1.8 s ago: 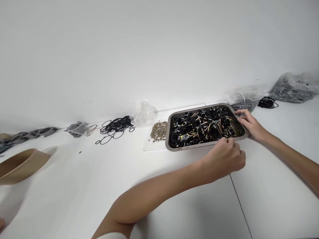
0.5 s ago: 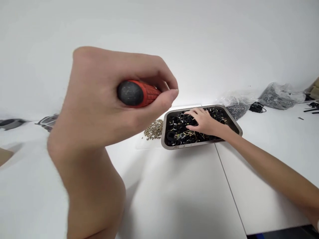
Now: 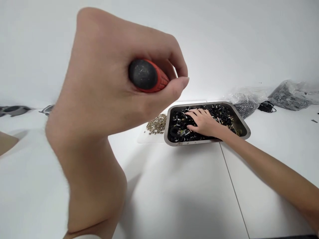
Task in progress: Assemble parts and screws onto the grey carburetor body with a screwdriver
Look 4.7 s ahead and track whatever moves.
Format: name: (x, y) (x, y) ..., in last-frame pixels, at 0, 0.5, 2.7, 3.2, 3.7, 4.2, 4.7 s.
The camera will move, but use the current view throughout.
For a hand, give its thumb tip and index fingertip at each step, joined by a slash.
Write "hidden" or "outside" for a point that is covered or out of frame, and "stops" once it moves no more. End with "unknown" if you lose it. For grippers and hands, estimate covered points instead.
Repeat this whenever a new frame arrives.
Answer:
red and black screwdriver: (151, 76) (147, 75) (119, 58) (116, 59) (113, 60) (127, 130) (134, 131)
left hand: (182, 82)/(180, 88) (180, 80)/(179, 87) (177, 86)/(153, 90) unknown
right hand: (188, 125)/(185, 114) (189, 127)/(186, 115) (196, 127)/(190, 118) (198, 120)/(193, 118) (198, 120)/(193, 118) (202, 119)/(195, 119) (203, 121)/(196, 120)

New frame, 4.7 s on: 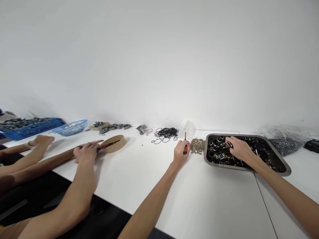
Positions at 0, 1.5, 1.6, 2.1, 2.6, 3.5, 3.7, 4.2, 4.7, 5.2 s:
grey carburetor body: hidden (151, 144) (151, 144) (151, 144) (151, 144) (149, 144) (148, 143) (156, 146) (210, 169) (248, 197)
brass shaft with black lever: (230, 144) (228, 144) (227, 145) (227, 146) (227, 147) (226, 140) (230, 133) (232, 138) (234, 135) (235, 134)
left hand: (189, 143)/(191, 145) (183, 145)/(184, 146) (181, 144)/(182, 146) (184, 146)/(185, 146) (181, 150)/(185, 147) (159, 140)/(159, 134) (158, 143)/(157, 137) (155, 143)/(154, 141) (206, 165)/(198, 158) (243, 198)/(233, 181)
right hand: (235, 149)/(229, 147) (234, 149)/(227, 147) (234, 150)/(226, 147) (230, 150)/(224, 148) (223, 148)/(222, 148) (225, 138)/(223, 140) (228, 134)/(226, 136) (229, 133)/(230, 135) (234, 129)/(235, 133) (234, 126)/(236, 132)

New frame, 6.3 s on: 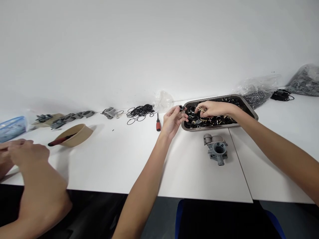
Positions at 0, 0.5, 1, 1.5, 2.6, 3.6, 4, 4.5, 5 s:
grey carburetor body: (216, 149) (216, 149) (216, 149) (216, 149) (216, 149) (216, 156) stops
brass shaft with black lever: (182, 110) (189, 114) (191, 113) (190, 111) (199, 148) (206, 159) stops
left hand: (181, 104)/(181, 108) (194, 119)/(190, 111) (199, 124)/(196, 108) (197, 122)/(192, 108) (199, 143)/(192, 146) (206, 162)/(203, 158) (204, 161)/(201, 160) (205, 161)/(203, 159) (159, 124)/(156, 123)
right hand: (201, 118)/(195, 115) (199, 111)/(197, 111) (196, 111)/(190, 114) (195, 112)/(190, 113) (209, 132)/(202, 137) (206, 135)/(202, 144) (207, 136)/(202, 144) stops

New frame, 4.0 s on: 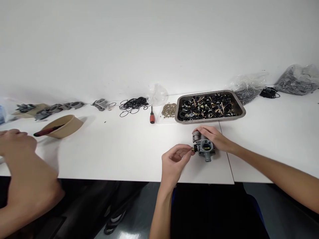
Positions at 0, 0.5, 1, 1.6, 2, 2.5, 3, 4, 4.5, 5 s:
red and black screwdriver: (152, 117) (152, 117) (151, 115) (127, 109) (134, 109) (140, 104) (165, 111) (169, 110) (185, 83) (192, 97)
small brass screw: hidden hidden hidden hidden hidden hidden (197, 126) (197, 128) (202, 123) (202, 129)
left hand: (193, 149)/(191, 149) (194, 149)/(193, 148) (153, 117)/(149, 115) (120, 100)/(123, 107) (131, 99)/(130, 108) (132, 94)/(137, 107) (158, 99)/(162, 109) (168, 98)/(167, 107) (196, 76)/(194, 81) unknown
right hand: (197, 127)/(193, 135) (197, 128)/(194, 135) (197, 129)/(194, 135) (196, 130)/(194, 135) (196, 131)/(193, 135) (200, 123)/(198, 122) (196, 130)/(194, 123) (196, 130)/(198, 129) (201, 128)/(202, 126) (202, 162)/(188, 146)

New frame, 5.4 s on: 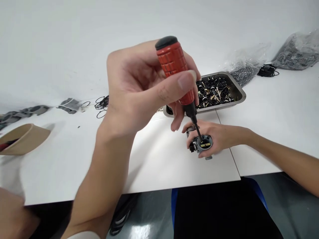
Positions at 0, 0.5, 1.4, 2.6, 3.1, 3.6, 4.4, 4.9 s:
red and black screwdriver: (182, 85) (187, 88) (191, 95) hidden (188, 98) (187, 100) hidden hidden
small brass screw: (201, 141) (201, 139) (201, 142) hidden (199, 145) (196, 147) hidden hidden
left hand: (201, 85)/(209, 79) (200, 87)/(209, 87) unknown

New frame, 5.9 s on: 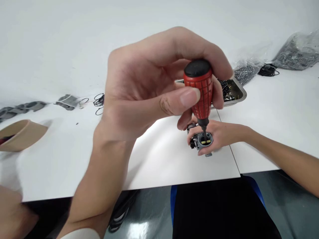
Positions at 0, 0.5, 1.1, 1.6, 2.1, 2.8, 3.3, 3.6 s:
red and black screwdriver: hidden (203, 94) hidden hidden hidden hidden (188, 101) (195, 103)

